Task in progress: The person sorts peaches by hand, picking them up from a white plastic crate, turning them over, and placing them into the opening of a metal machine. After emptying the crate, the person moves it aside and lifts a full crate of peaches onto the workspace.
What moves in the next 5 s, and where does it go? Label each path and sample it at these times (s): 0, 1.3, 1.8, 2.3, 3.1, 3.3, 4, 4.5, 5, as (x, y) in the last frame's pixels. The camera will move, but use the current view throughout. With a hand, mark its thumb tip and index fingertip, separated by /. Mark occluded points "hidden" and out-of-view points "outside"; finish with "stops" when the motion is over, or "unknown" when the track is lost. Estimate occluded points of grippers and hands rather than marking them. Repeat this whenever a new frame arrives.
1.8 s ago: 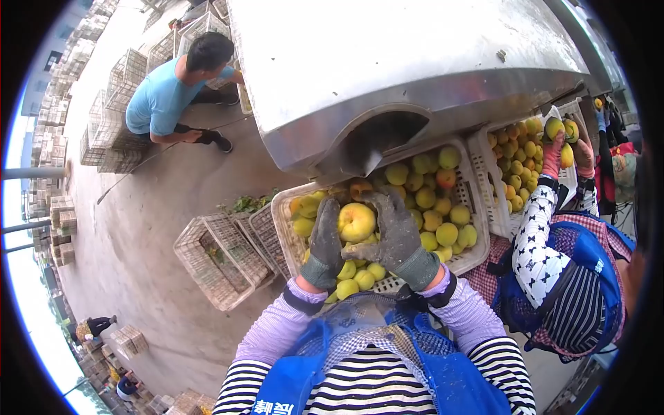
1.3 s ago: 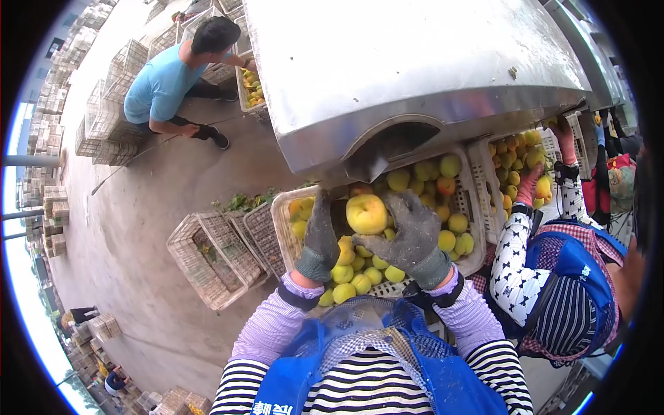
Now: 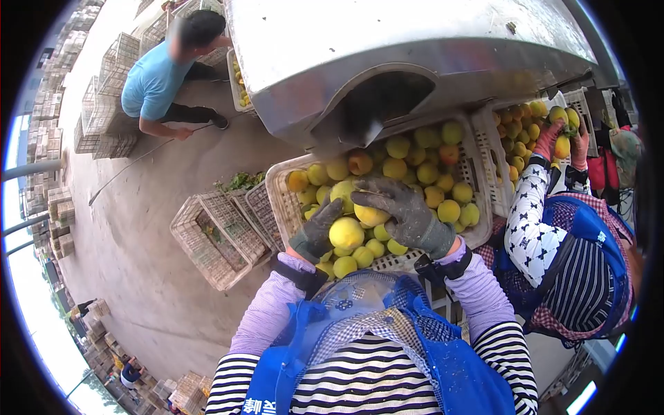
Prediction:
green peach: (344, 195) (320, 174) (350, 187) (354, 157) hidden hidden hidden hidden hidden
yellow peach: (345, 233) (328, 221) (346, 243) (353, 215) (344, 190) (343, 176) (367, 183) (351, 121) hidden
left hand: (337, 197)/(349, 189) (325, 198)/(316, 158) (323, 185)/(361, 177) (340, 163)/(355, 144) (324, 155)/(355, 152) (323, 154)/(354, 147) (352, 187)/(359, 157) (321, 195)/(311, 178) (371, 173)/(342, 153)
right hand: (386, 220)/(361, 188) (340, 122)/(357, 93) (354, 220)/(361, 162) (343, 189)/(369, 127) (349, 118)/(361, 86) (352, 176)/(369, 128) (365, 214)/(378, 155) (347, 137)/(363, 106) (406, 173)/(411, 156)

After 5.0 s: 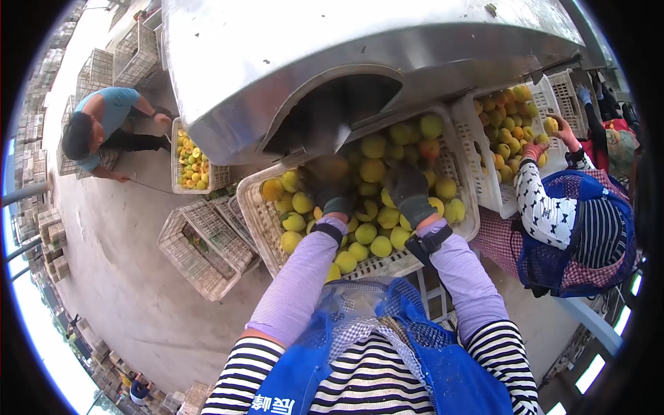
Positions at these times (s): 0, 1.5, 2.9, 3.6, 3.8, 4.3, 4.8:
yellow peach: hidden (317, 212) (335, 205) hidden hidden hidden hidden
yellow peach: hidden (277, 214) (281, 228) (291, 210) (303, 207) (322, 133) hidden
yellow peach with leaf: hidden (303, 251) (305, 268) (292, 260) (309, 264) (315, 237) (301, 205)
left hand: (347, 177)/(314, 160) (253, 222)/(303, 196) (260, 261)/(305, 201) (252, 211)/(302, 200) (266, 197)/(328, 197) (281, 189)/(312, 171) (293, 201)/(314, 178)
right hand: (382, 177)/(386, 158) (318, 181)/(353, 126) (325, 239)/(342, 167) (301, 191)/(305, 131) (318, 249)/(309, 175) (313, 151)/(336, 114) (311, 225)/(311, 159)

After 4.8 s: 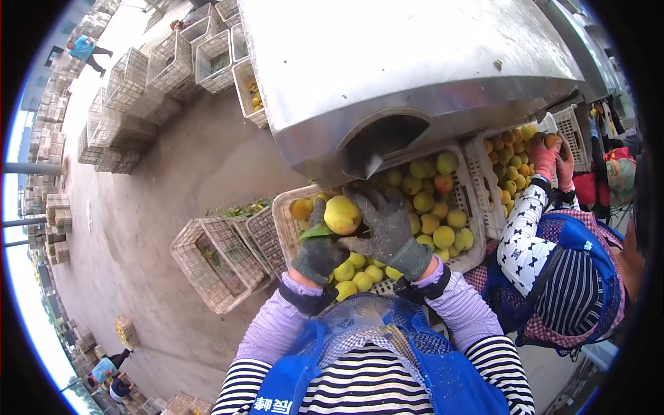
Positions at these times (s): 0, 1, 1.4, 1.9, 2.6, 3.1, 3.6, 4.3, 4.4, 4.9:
yellow peach: hidden hidden hidden (358, 220) (362, 162) hidden hidden hidden hidden hidden
yellow peach with red spots: hidden hidden hidden (335, 217) (336, 206) (331, 204) (365, 192) hidden hidden hidden
red and yellow peach: hidden hidden hidden (340, 255) (341, 247) (331, 253) (364, 246) (342, 228) (351, 223) hidden
left hand: (339, 210)/(354, 195) (348, 203)/(323, 192) (332, 202)/(324, 193) (337, 226)/(334, 204) (332, 214)/(337, 195) (308, 211)/(344, 201) (362, 220)/(340, 176) (326, 212)/(336, 193) (333, 217)/(340, 200) (311, 216)/(296, 210)
right hand: (347, 233)/(356, 178) (397, 199)/(402, 183) (384, 207)/(391, 185) (368, 234)/(363, 205) (356, 173)/(367, 150) (352, 184)/(366, 141) (356, 211)/(380, 174) (336, 250)/(342, 204) (342, 244)/(353, 199) (367, 138)/(373, 117)

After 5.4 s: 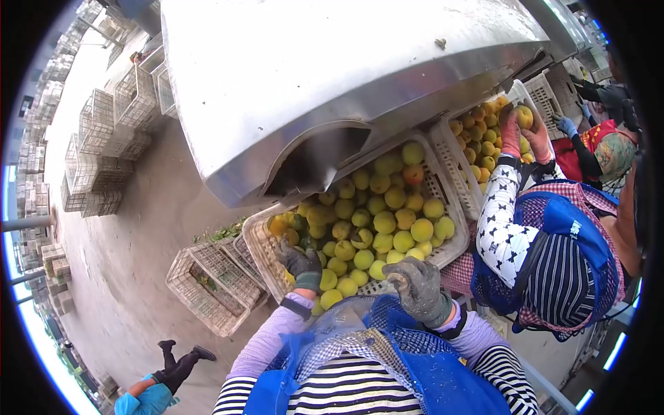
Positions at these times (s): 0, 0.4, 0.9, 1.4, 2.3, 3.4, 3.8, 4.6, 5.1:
white plastic crate with green stripe: hidden hidden hidden hidden hidden outside outside outside (160, 41)
blushed yellow peach: hidden hidden hidden (346, 241) (305, 150) hidden hidden hidden hidden
yellow-green peach: hidden hidden hidden (334, 276) (300, 249) hidden hidden hidden hidden
left hand: (309, 245)/(280, 236) (322, 240)/(302, 219) (342, 228)/(331, 222) (334, 254)/(331, 228) (283, 227)/(292, 213) (259, 222)/(230, 183) unknown
right hand: (395, 274)/(391, 264) (403, 260)/(403, 254) (386, 200)/(393, 185) (348, 267)/(355, 220) (298, 171)/(309, 140) (304, 151)/(313, 131) (397, 208)/(394, 189) (429, 240)/(427, 230) (428, 251)/(410, 235)

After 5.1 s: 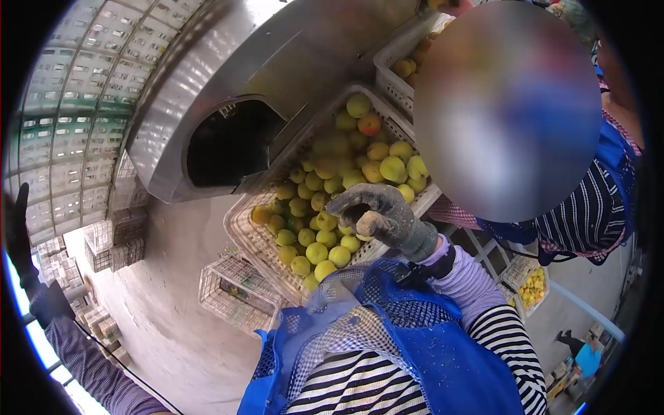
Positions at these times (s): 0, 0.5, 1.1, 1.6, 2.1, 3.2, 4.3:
white plastic crate with green stripe: (83, 124) (143, 300) (247, 267) stops
red-orange peach: (369, 124) (369, 124) (369, 124) hidden hidden (288, 230) hidden
left hand: (27, 183)/(17, 182) (137, 351)/(121, 354) (241, 296)/(225, 299) (236, 290)/(227, 288) (324, 208)/(307, 201) (310, 235)/(269, 218) (276, 241)/(268, 218)
right hand: (353, 222)/(337, 208) (320, 215)/(320, 216) (383, 219)/(385, 211) (354, 122)/(353, 105) (361, 130)/(358, 115) (289, 252)/(286, 205) (297, 248)/(267, 220)

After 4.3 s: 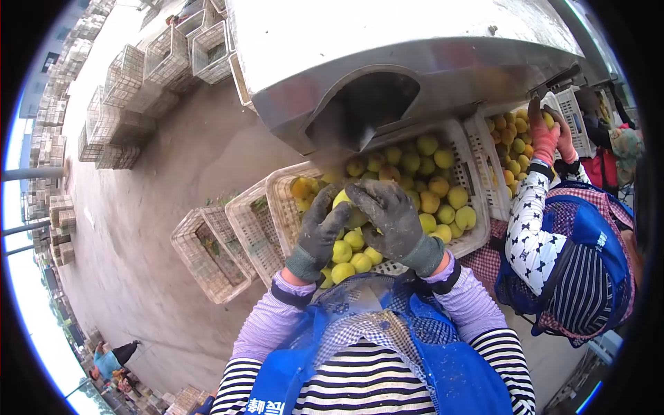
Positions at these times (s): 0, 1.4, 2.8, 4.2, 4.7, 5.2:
yellow peach: hidden (404, 202) (351, 145) hidden hidden hidden
yellow peach: hidden hidden (314, 207) (358, 161) hidden hidden
yellow-green peach: hidden hidden (324, 246) (344, 223) (334, 197) (365, 186)
left hand: (349, 209)/(343, 185) (386, 231)/(385, 206) (294, 210)/(327, 198) (331, 184)/(339, 171) (310, 176)/(330, 164) (362, 202)/(351, 176)
right hand: (363, 228)/(359, 184) (402, 208)/(406, 187) (344, 156)/(365, 119) (349, 181)/(372, 139) (339, 214)/(347, 162) (359, 212)/(384, 167)

